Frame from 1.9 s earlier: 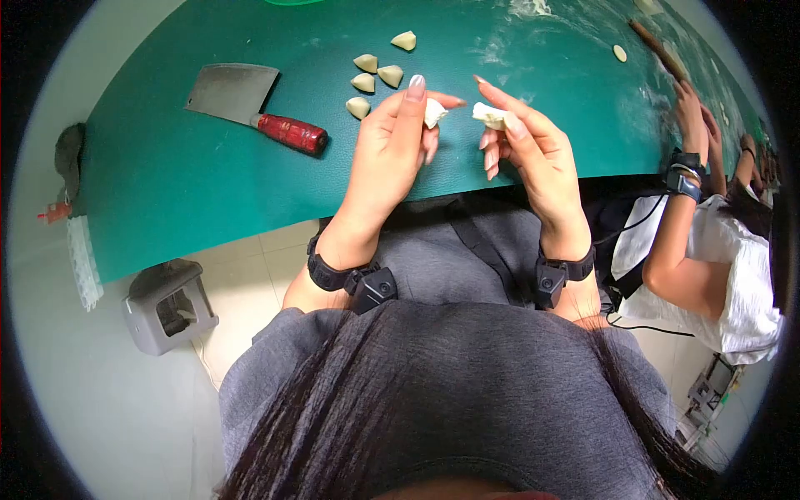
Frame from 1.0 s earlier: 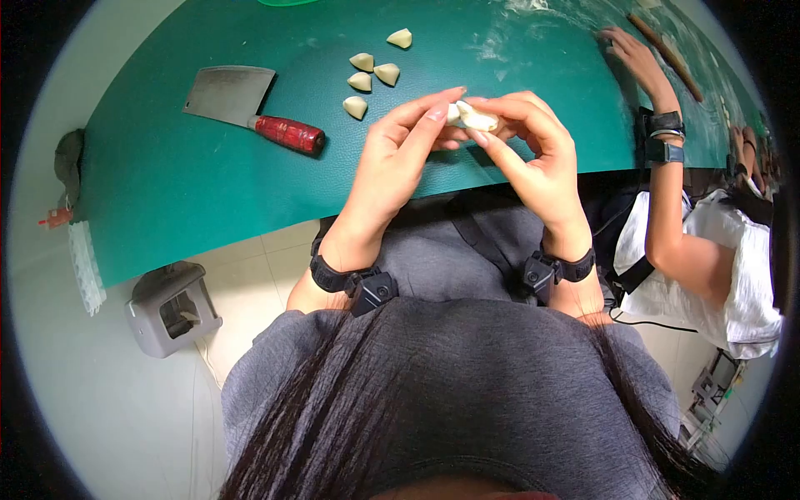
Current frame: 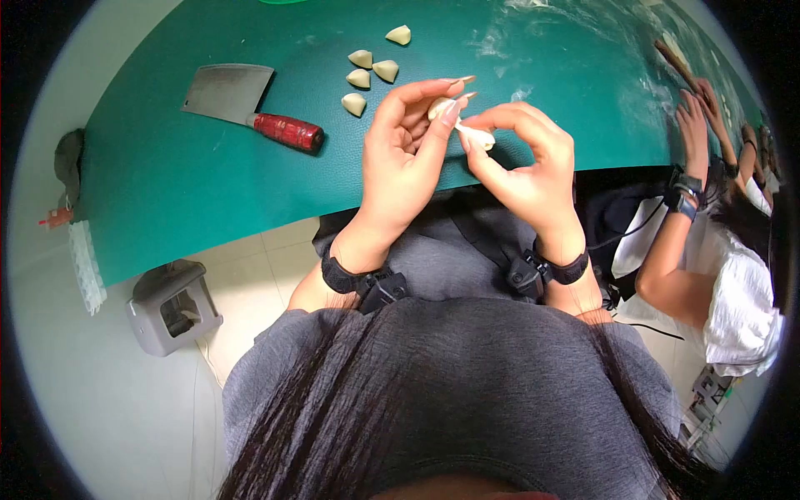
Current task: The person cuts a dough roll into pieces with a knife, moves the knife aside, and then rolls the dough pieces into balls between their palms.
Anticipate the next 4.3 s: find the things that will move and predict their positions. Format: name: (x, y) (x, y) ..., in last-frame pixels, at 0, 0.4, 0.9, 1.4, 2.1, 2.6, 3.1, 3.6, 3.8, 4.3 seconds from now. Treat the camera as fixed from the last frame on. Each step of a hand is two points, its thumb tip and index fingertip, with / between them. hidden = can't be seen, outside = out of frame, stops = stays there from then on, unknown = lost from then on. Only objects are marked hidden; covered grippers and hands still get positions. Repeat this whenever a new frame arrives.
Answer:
small white dough piece: (441, 109) (458, 90) (469, 113) (447, 137) (448, 108) hidden hidden hidden (485, 144) (564, 102)
small white dough piece: (479, 137) (537, 115) (568, 116) (582, 107) (507, 52) stops
left hand: (454, 112)/(448, 84) (462, 86)/(463, 60) (504, 113)/(508, 105) (432, 89)/(472, 150) (445, 107)/(446, 89) (557, 176)/(516, 46) (593, 149)/(544, 38) (582, 149)/(534, 6) (484, 105)/(440, 9) (425, 118)/(552, 90)
right hand: (471, 137)/(476, 122) (544, 121)/(529, 103) (596, 115)/(553, 95) (601, 86)/(575, 96) (527, 24)/outside (514, 68)/(432, 47) (524, 106)/(432, 85) (537, 120)/(463, 94) (508, 125)/(474, 87) (605, 100)/(598, 39)

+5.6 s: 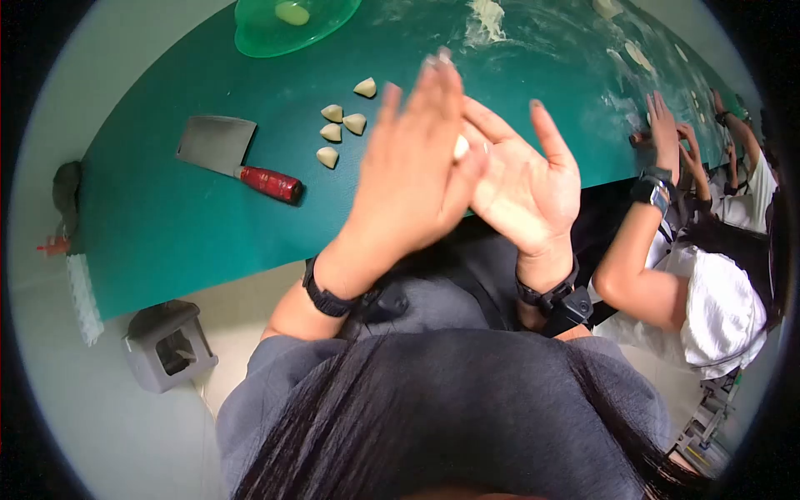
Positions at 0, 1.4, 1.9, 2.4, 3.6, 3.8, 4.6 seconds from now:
small white dough piece: (460, 147) (517, 118) (517, 118) (517, 118) (537, 85) hidden hidden
left hand: (491, 162)/(461, 79) (337, 177)/(326, 84) (292, 168)/(345, 127) (338, 199)/(383, 179) (382, 205)/(391, 186) (402, 310)/(409, 275) (192, 415)/(177, 427)
right hand: (536, 103)/(445, 90) (538, 41)/(568, 19) (491, 62)/(515, 30) (502, 139)/(533, 83) (526, 88)/(540, 64) (541, 82)/(543, 70) (501, 109)/(527, 75)

